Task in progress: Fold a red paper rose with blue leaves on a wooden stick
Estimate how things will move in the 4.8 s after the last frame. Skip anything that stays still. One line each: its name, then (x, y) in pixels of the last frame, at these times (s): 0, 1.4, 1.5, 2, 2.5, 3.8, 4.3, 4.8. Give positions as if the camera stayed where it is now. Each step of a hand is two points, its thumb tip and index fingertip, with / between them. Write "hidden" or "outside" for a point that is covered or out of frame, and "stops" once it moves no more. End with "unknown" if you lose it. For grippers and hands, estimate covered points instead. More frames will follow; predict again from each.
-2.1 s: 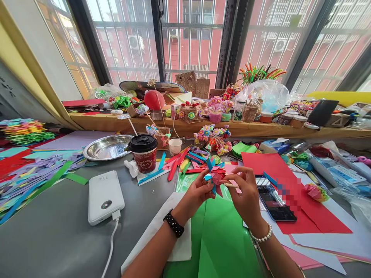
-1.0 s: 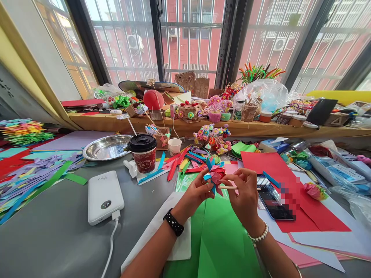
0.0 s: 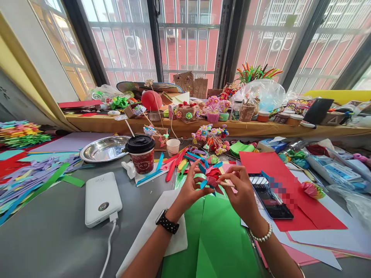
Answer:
red paper rose with blue leaves: (212, 177) (206, 180) (206, 180) (208, 179) (208, 180) (209, 186) (209, 185) (208, 179)
thin wooden stick: (230, 185) (234, 191) (234, 191) (233, 188) (231, 189) (242, 202) (244, 202) (235, 194)
left hand: (213, 191)/(200, 162) (212, 191)/(209, 174) (212, 190)/(209, 174) (209, 189)/(205, 177) (207, 187)/(208, 187) (208, 193)/(209, 194) (208, 192)/(210, 191) (184, 166)/(197, 170)
right hand: (222, 180)/(218, 181) (212, 187)/(210, 188) (212, 187)/(210, 188) (213, 184)/(210, 187) (212, 186)/(208, 189) (210, 191)/(209, 195) (210, 189)/(212, 194) (211, 186)/(212, 192)

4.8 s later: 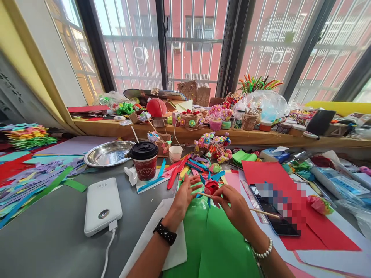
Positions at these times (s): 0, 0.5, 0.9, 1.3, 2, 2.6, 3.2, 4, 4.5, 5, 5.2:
thin wooden stick: (239, 205) (229, 202) (228, 202) (229, 200) (228, 200) (226, 200) (227, 200) (236, 206) (240, 210) (238, 209) (237, 209)
left hand: (187, 173)/(200, 177) (202, 180)/(209, 191) (202, 181)/(207, 190) (204, 181)/(209, 186) (205, 183)/(209, 191) stops
right hand: (215, 195)/(216, 202) (212, 199)/(211, 203) (211, 198)/(211, 202) (213, 197)/(211, 199) (214, 198)/(211, 200) (210, 200)/(208, 203) (210, 200)/(210, 202) (211, 201)/(212, 204) stops

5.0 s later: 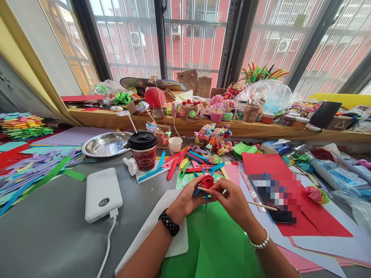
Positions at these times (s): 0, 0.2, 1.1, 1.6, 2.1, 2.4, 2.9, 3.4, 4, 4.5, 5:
red paper rose with blue leaves: (207, 182) (207, 183) (208, 182) (208, 184) (208, 183) (207, 183) (207, 183) (209, 184) (215, 183) (213, 184) (212, 185)
thin wooden stick: (237, 198) (236, 199) (232, 193) (235, 194) (231, 192) (230, 191) (231, 192) (228, 187) (228, 187) (225, 190) (225, 192)
left hand: (205, 176)/(209, 182) (206, 176)/(208, 183) (206, 176)/(210, 179) (207, 177)/(212, 181) (206, 177)/(210, 180) (206, 176)/(212, 180) (207, 176)/(212, 181) (206, 173)/(213, 176) (212, 190)/(203, 159) (211, 194)/(214, 172) (211, 195)/(214, 176)
right hand: (209, 190)/(210, 194) (209, 191)/(211, 195) (211, 190)/(215, 189) (210, 191)/(218, 196) (210, 190)/(218, 194) (209, 190)/(218, 194) (210, 191)/(219, 194) (209, 196)/(214, 175) (212, 192)/(216, 174) (212, 194)/(213, 175) (212, 195)/(214, 180)

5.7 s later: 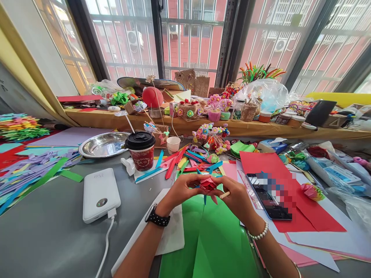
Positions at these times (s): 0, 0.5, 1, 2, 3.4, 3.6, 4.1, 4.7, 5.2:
red paper rose with blue leaves: (208, 185) (208, 183) (205, 183) (202, 179) (210, 188) stops
thin wooden stick: (219, 193) (220, 196) (224, 190) (221, 203) (231, 189) (231, 190) (235, 195) stops
left hand: (208, 193)/(210, 177) (207, 190)/(210, 175) (210, 195)/(211, 173) (205, 179)/(204, 170) (211, 184)/(209, 182) (211, 183)/(208, 182) (210, 182)/(208, 182) (211, 183)/(209, 183) (210, 185)/(211, 185)
right hand: (210, 189)/(210, 182) (211, 189)/(210, 179) (213, 187)/(211, 178) (210, 194)/(205, 191) (218, 181)/(217, 185) (218, 181)/(216, 184) (219, 183)/(214, 184) (218, 183)/(214, 183) (217, 184)/(214, 186)

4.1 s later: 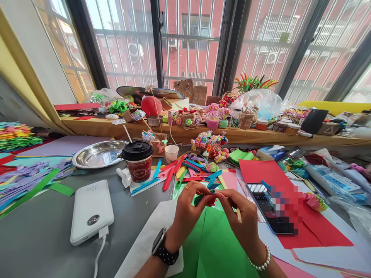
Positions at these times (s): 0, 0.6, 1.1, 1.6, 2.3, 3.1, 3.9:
red paper rose with blue leaves: (210, 199) (209, 199) (209, 201) (208, 200) (212, 200) (214, 207) (214, 213)
left hand: (210, 194)/(208, 194) (211, 196)/(209, 196) (211, 197)/(211, 197) (210, 196)/(209, 196) (207, 195)/(207, 196) (208, 200)/(211, 202) (208, 203)/(212, 205)
right hand: (219, 196)/(215, 197) (219, 196)/(215, 196) (218, 197)/(215, 199) (217, 197)/(214, 197) (218, 195)/(214, 190) (216, 199)/(217, 198) (215, 203)/(217, 202)

